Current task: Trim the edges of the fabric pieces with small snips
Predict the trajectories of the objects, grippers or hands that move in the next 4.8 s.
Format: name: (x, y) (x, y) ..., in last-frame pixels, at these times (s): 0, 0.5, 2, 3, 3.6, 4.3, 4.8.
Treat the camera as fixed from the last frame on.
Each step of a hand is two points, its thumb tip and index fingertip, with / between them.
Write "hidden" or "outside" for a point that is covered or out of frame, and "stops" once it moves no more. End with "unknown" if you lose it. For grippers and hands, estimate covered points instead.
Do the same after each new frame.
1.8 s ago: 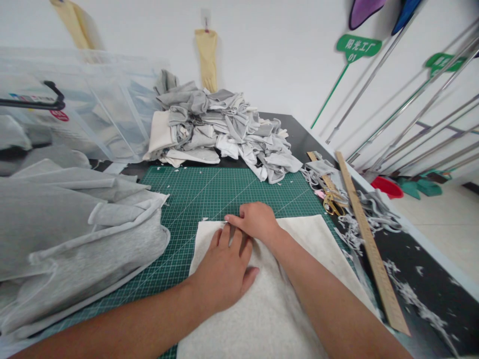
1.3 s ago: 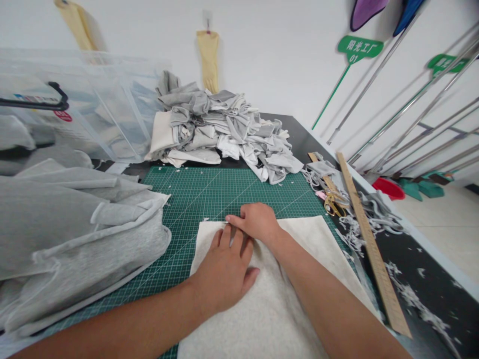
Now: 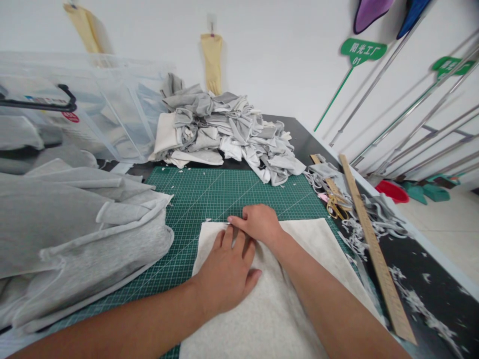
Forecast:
left hand: (260, 270)/(255, 239) (260, 270)/(254, 239) (261, 271)/(255, 238) (255, 272)/(245, 238) stops

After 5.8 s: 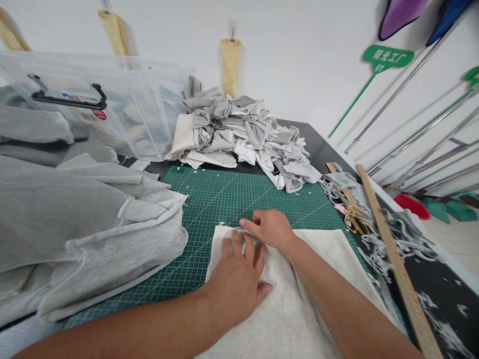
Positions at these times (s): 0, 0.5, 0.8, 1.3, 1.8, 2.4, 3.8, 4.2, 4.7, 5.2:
right hand: (242, 220)/(256, 228) (239, 220)/(255, 227) (236, 221)/(252, 226) (236, 221)/(250, 226) (236, 219)/(252, 227) (236, 220)/(251, 228) (234, 220)/(250, 227) stops

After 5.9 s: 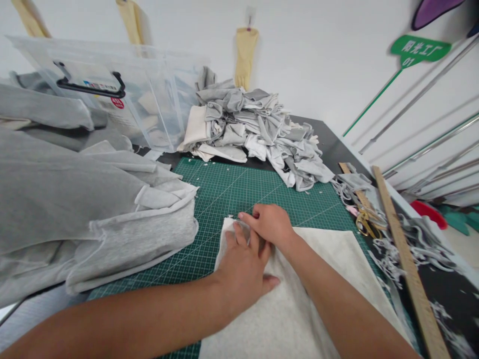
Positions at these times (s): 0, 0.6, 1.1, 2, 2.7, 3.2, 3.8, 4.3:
cream fabric piece: (292, 295) (292, 296) (294, 308) (308, 333) (313, 306) (316, 313) stops
left hand: (278, 278)/(267, 234) (280, 278)/(271, 238) (292, 287)/(284, 245) (287, 287)/(283, 253) (287, 281)/(284, 250) stops
right hand: (241, 213)/(256, 220) (246, 214)/(260, 222) (260, 212)/(274, 225) (297, 224)/(310, 245) (271, 215)/(284, 231) (270, 219)/(282, 231) (268, 218)/(279, 230) (266, 218)/(278, 230)

